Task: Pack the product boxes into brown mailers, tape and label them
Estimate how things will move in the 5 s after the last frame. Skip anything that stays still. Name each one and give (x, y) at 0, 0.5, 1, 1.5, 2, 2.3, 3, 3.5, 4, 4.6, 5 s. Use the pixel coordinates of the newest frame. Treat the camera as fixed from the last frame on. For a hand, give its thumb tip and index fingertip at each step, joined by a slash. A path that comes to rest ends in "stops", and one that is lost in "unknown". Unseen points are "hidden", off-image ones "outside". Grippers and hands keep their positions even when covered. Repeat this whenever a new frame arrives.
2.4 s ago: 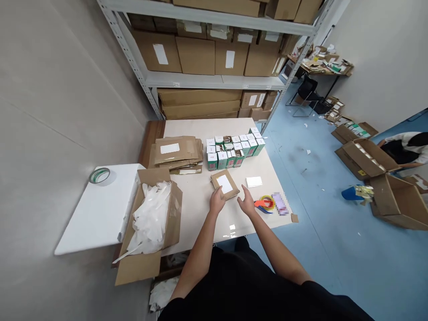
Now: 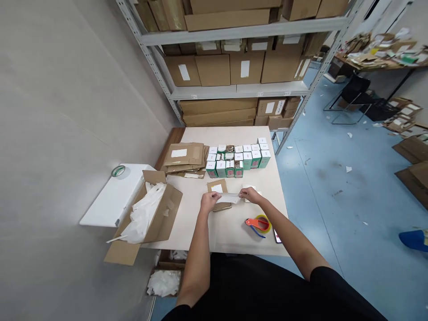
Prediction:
white shipping label: (229, 198) (210, 185) (203, 186) (190, 188) (187, 189) (187, 190) (190, 192) (190, 192) (189, 191) (197, 204) (202, 203)
left hand: (221, 195)/(219, 198) (205, 189)/(205, 190) (208, 193)/(210, 191) (197, 196)/(199, 192) (194, 197)/(197, 193) (195, 198)/(197, 194) (197, 200)/(199, 195) (196, 200)/(198, 196) (197, 199)/(197, 193) (201, 205)/(204, 200) (207, 203)/(208, 200)
right hand: (238, 196)/(239, 198) (253, 194)/(251, 190) (218, 199)/(218, 196) (206, 198)/(208, 198) (202, 199)/(204, 198) (201, 201)/(204, 200) (205, 202)/(207, 201) (204, 201)/(206, 201) (203, 201)/(206, 202) (200, 204)/(202, 204) (206, 201)/(208, 203)

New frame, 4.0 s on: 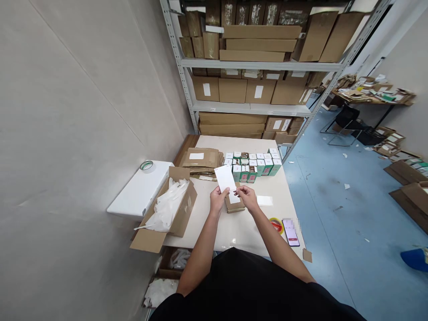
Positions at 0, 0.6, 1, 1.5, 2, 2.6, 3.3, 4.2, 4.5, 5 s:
white shipping label: (225, 179) (236, 188) (240, 187) (245, 187) (246, 188) (247, 184) (256, 183) (260, 193) (212, 192) (149, 254)
translucent label backing paper: hidden hidden hidden hidden hidden hidden (264, 179) (263, 193) (261, 195) (188, 240)
left hand: (229, 187)/(226, 185) (237, 190)/(237, 188) (241, 190)/(241, 188) (246, 190)/(246, 188) (248, 189)/(248, 187) (249, 185)/(248, 187) (259, 185)/(257, 181) (258, 191)/(258, 190) (217, 190)/(220, 194) (140, 266)/(150, 258)
right hand: (236, 189)/(236, 191) (237, 189)/(236, 190) (241, 187)/(240, 191) (246, 187)/(246, 190) (248, 187)/(248, 190) (249, 185)/(249, 187) (259, 185)/(259, 188) (264, 192)/(262, 196) (264, 195)/(267, 199) (191, 242)/(197, 238)

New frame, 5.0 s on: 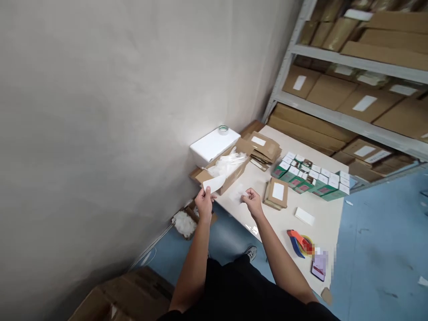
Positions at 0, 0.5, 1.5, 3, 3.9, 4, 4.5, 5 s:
small brown mailer box: (276, 193) (276, 193) (276, 193) (276, 193) (276, 193) (276, 193) (264, 183) (263, 182)
white shipping label: (214, 184) (141, 218) (211, 182) (277, 185) (277, 188) (277, 188) (261, 176) (258, 178)
translucent label backing paper: (239, 193) (189, 209) hidden hidden hidden hidden hidden hidden
left hand: (209, 187)/(212, 187) (136, 222)/(144, 221) (210, 193)/(212, 190) (274, 190)/(272, 193) (271, 191)/(271, 192) (273, 192)/(276, 190) (263, 180)/(260, 177) (263, 188)/(256, 180)
right hand: (242, 196)/(246, 197) (191, 206)/(193, 206) (221, 189)/(217, 194) (280, 193)/(283, 193) (278, 197)/(284, 199) (277, 197)/(284, 197) (268, 191)/(272, 189) (265, 190)/(268, 190)

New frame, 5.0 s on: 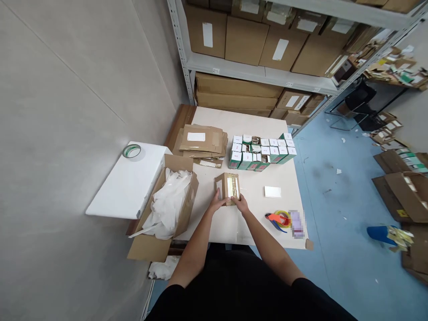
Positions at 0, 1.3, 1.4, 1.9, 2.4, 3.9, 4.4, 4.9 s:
small brown mailer box: (227, 188) (178, 295) outside outside hidden hidden hidden hidden
left hand: (230, 198)/(218, 189) outside/(163, 319) outside outside unknown
right hand: (232, 198)/(235, 194) (212, 300)/(200, 277) outside outside outside (266, 203)/(265, 191) (271, 211)/(273, 202) (277, 226)/(278, 219)

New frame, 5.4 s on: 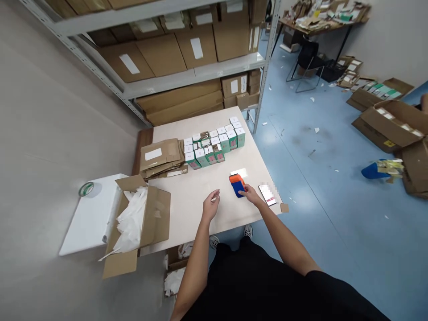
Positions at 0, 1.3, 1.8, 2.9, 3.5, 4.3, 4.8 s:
orange and blue tape dispenser: (237, 185) (191, 195) (185, 196) (179, 183) (118, 210) (91, 227) (85, 222)
left hand: (219, 195)/(219, 190) (173, 190)/(179, 192) (165, 189)/(172, 190) (80, 212)/(71, 195) (24, 279)/(25, 267) (20, 300)/(17, 290) (116, 209)/(118, 200)
right hand: (239, 191)/(240, 189) (194, 207)/(195, 198) (189, 208)/(191, 199) (174, 195)/(178, 189) (108, 225)/(115, 218) (90, 238)/(81, 232) (148, 201)/(147, 191)

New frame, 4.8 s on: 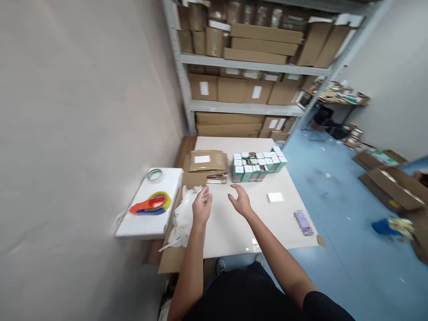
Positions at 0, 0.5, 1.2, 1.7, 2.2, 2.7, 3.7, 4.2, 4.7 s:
green and white product boxes: (261, 173) (261, 173) (263, 169) (263, 172) (270, 176) (258, 189) (246, 211) stops
left hand: (211, 194)/(209, 187) (263, 179)/(262, 174) (265, 173)/(264, 167) (264, 177)/(265, 173) (268, 181)/(271, 172) (258, 192)/(258, 182) (246, 217)/(243, 204) stops
right hand: (230, 195)/(229, 186) (275, 185)/(275, 180) (274, 175)/(274, 169) (267, 178)/(265, 169) unknown

